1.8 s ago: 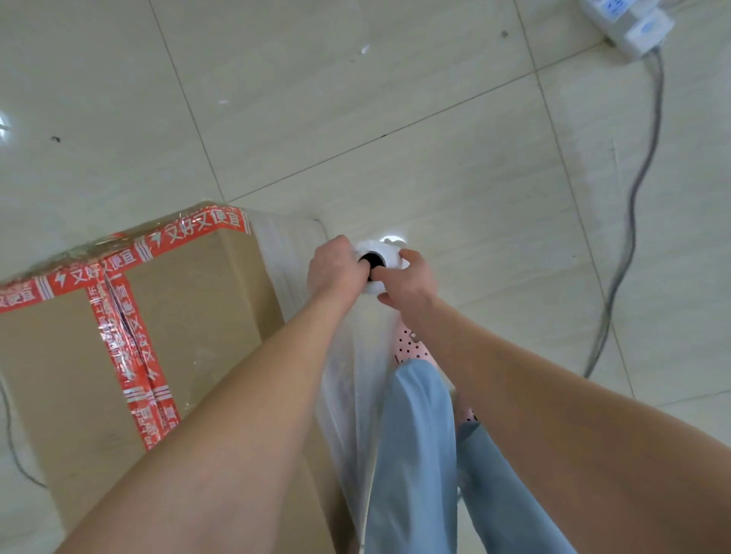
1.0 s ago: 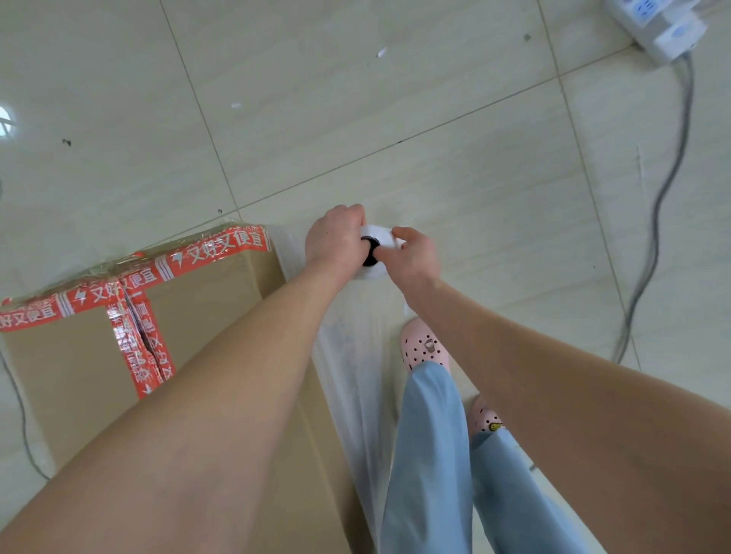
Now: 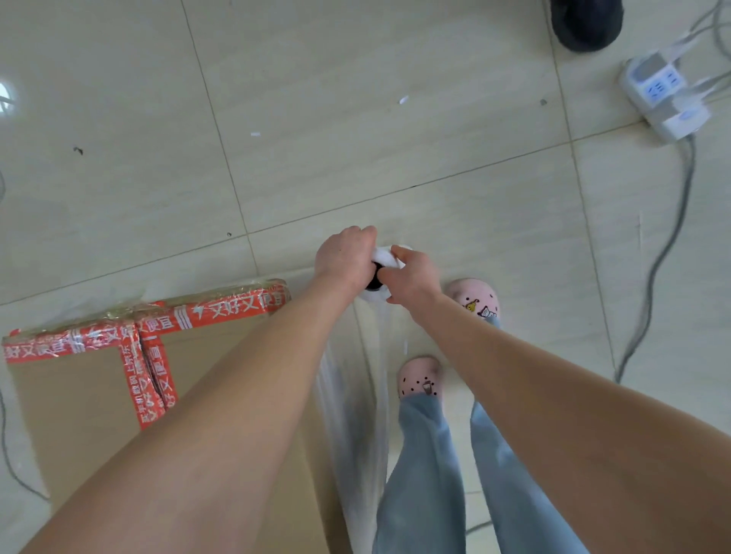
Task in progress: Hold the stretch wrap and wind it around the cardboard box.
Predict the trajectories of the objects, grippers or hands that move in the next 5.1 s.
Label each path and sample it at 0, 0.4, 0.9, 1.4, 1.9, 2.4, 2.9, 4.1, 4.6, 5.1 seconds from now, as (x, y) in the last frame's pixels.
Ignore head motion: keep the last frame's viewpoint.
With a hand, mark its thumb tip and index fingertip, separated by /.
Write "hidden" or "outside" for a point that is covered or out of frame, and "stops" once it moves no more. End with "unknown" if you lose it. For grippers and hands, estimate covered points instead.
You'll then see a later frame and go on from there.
roll of clear stretch wrap: (379, 275) (365, 251) (320, 239) (317, 235) (305, 237) (309, 234) (270, 227) (244, 184) (199, 172) (180, 158)
left hand: (362, 253)/(363, 245) (344, 230)/(345, 225) (297, 231)/(296, 227) (299, 228)/(296, 225) (284, 229)/(285, 225) (286, 221)/(290, 207) (262, 228)/(253, 236) (224, 180)/(223, 167) (188, 184)/(178, 191) (158, 157)/(158, 159)
right hand: (383, 274)/(388, 251) (370, 245)/(376, 224) (318, 236)/(333, 218) (313, 232)/(322, 215) (304, 234)/(318, 216) (300, 240)/(327, 223) (265, 224)/(295, 195) (239, 182)/(252, 162) (192, 168)/(212, 149) (168, 144)/(174, 136)

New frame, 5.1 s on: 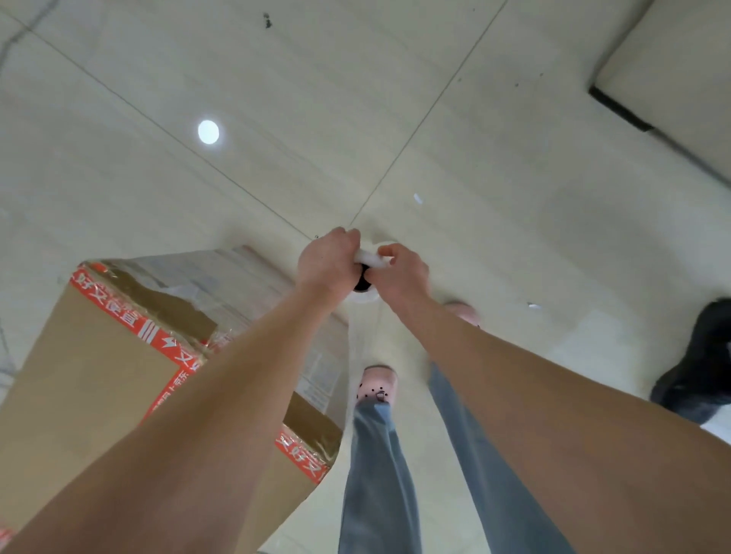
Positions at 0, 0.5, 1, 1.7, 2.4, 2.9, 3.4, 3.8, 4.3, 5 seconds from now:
roll of clear stretch wrap: (365, 276) (319, 239) (300, 222) (239, 201) (186, 175) (177, 164) (143, 172) (129, 174) (90, 177) (28, 202)
left hand: (350, 256)/(348, 249) (317, 240)/(299, 240) (280, 213)/(275, 209) (224, 195)/(221, 181) (180, 182)/(180, 196) (158, 166)/(158, 168) (130, 178)/(123, 171) (110, 177)/(110, 180) (84, 181)/(80, 181) (33, 206)/(36, 223)
right hand: (370, 270)/(378, 247) (327, 234)/(330, 209) (299, 212)/(308, 190) (231, 195)/(244, 176) (179, 167)/(198, 150) (169, 150)/(174, 140) (134, 160)/(136, 151) (114, 157)/(115, 152) (74, 165)/(77, 153) (14, 191)/(24, 180)

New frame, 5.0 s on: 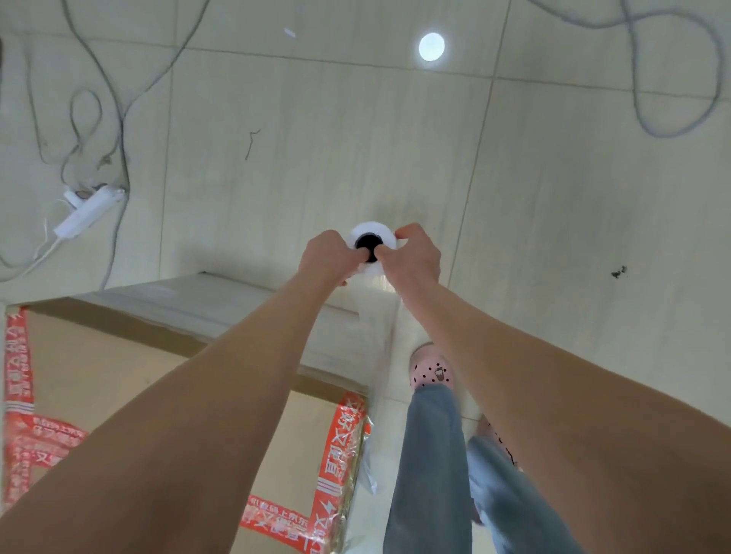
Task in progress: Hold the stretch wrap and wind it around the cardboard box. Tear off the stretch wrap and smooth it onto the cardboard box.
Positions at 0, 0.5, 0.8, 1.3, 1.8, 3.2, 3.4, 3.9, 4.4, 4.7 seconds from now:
roll of clear stretch wrap: (371, 249) (376, 215) (368, 182) (375, 164) (380, 170) (429, 214) (424, 211) (429, 198) (433, 197) (446, 213)
left hand: (367, 249)/(350, 256) (357, 209)/(351, 210) (362, 188)/(354, 208) (369, 161)/(352, 178) (376, 216)/(341, 194) (362, 200)/(331, 190) (375, 197)/(351, 190) (359, 201)/(359, 196) (375, 204)/(367, 193) (374, 190)/(366, 185)
right hand: (381, 246)/(392, 235) (387, 202)/(381, 184) (372, 173)/(375, 153) (387, 140)/(367, 126) (398, 176)/(390, 124) (366, 198)/(351, 139) (358, 193)/(347, 139) (389, 176)/(348, 135) (403, 164)/(361, 140) (383, 200)/(359, 179)

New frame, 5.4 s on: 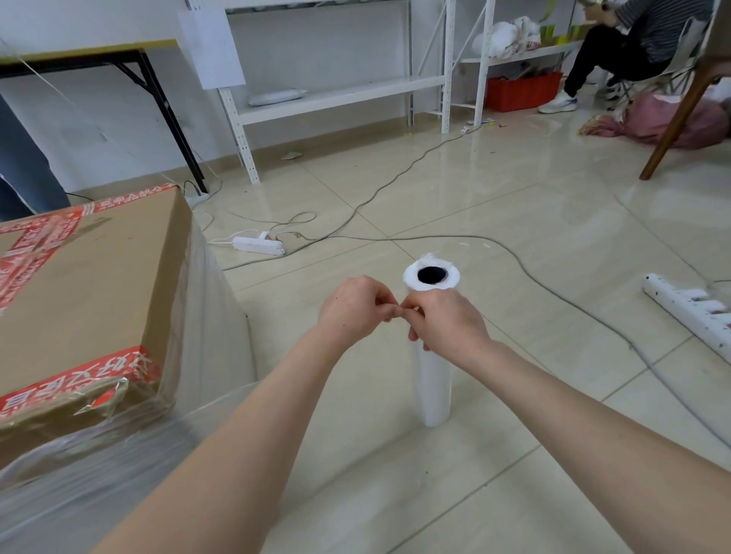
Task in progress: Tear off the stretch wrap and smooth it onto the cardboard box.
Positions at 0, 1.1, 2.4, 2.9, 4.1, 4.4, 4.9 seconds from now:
left hand: (399, 307)/(394, 315) (389, 330)/(394, 340) (393, 365)/(393, 370) (397, 375)/(398, 387) (401, 389)/(389, 393) (397, 380)/(383, 389) (377, 383)/(369, 396)
right hand: (406, 307)/(399, 316) (410, 341)/(388, 331) (403, 365)/(386, 357) (415, 359)/(408, 375) (397, 387)/(393, 397) (404, 388)/(395, 402) (409, 388)/(399, 398)

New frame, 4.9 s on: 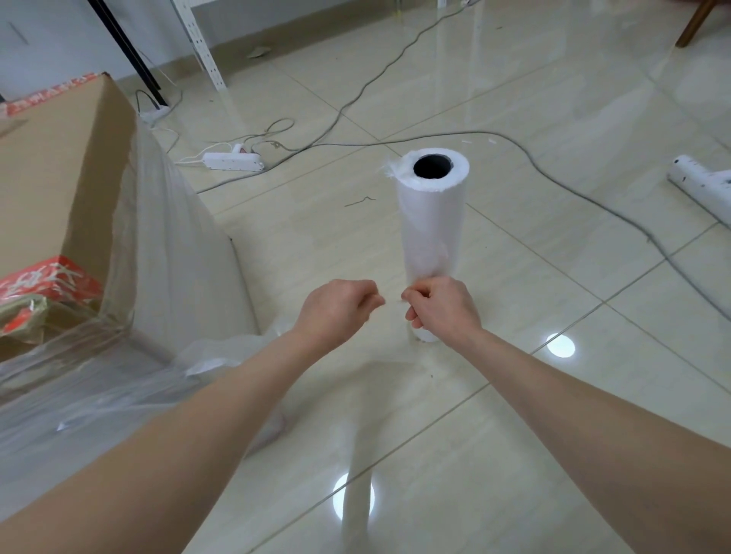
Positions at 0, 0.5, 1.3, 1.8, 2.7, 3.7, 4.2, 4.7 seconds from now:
roll of clear stretch wrap: (431, 249) (431, 249) (431, 249) (431, 249) (434, 248) (469, 231) stops
left hand: (377, 292)/(370, 305) (419, 325)/(395, 281) (398, 295)/(397, 305) (362, 310)/(365, 320) (409, 306)/(415, 282) (425, 300)/(427, 305) (437, 314)/(434, 282) (426, 299)/(414, 315)
right hand: (413, 294)/(403, 306) (413, 301)/(403, 307) (417, 302)/(409, 318) (415, 305)/(408, 313) (431, 324)/(428, 307) (449, 302)/(448, 296) (438, 295)/(430, 302) (442, 296)/(436, 302)

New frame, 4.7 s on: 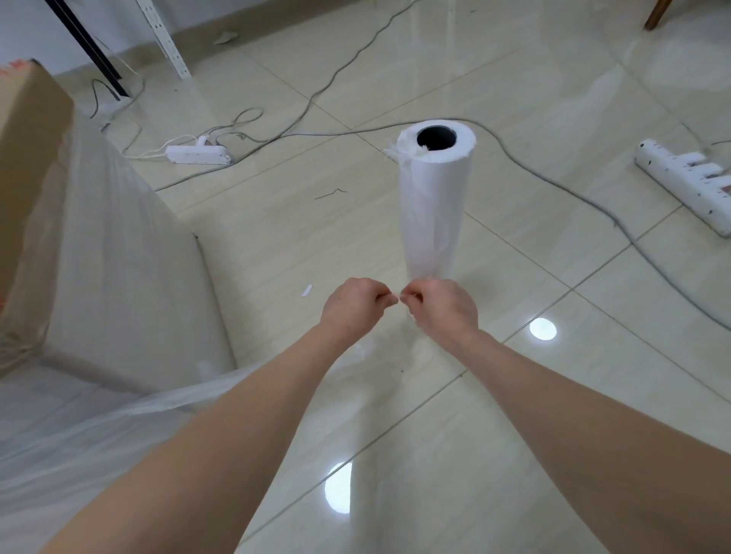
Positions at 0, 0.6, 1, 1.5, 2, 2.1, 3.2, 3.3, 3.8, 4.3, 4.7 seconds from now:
roll of clear stretch wrap: (433, 224) (429, 222) (431, 221) (432, 224) (431, 223) (432, 221) (424, 224) (427, 225) (426, 233) (420, 224) (414, 230)
left hand: (390, 294)/(379, 311) (400, 283)/(394, 289) (390, 288)/(394, 296) (336, 291)/(340, 301) (330, 292)/(335, 308) (324, 300)/(327, 312) (367, 317)/(373, 328) (366, 317)/(369, 329) (345, 314)/(345, 306) (372, 312)/(378, 320) (359, 320)/(363, 328)
right hand: (407, 290)/(401, 297) (413, 284)/(407, 293) (422, 285)/(413, 301) (428, 288)/(423, 295) (387, 310)/(387, 279) (401, 302)/(398, 307) (418, 302)/(412, 312) (418, 303)/(411, 312) (425, 310)/(421, 322) (409, 304)/(410, 290) (390, 312)/(381, 305)

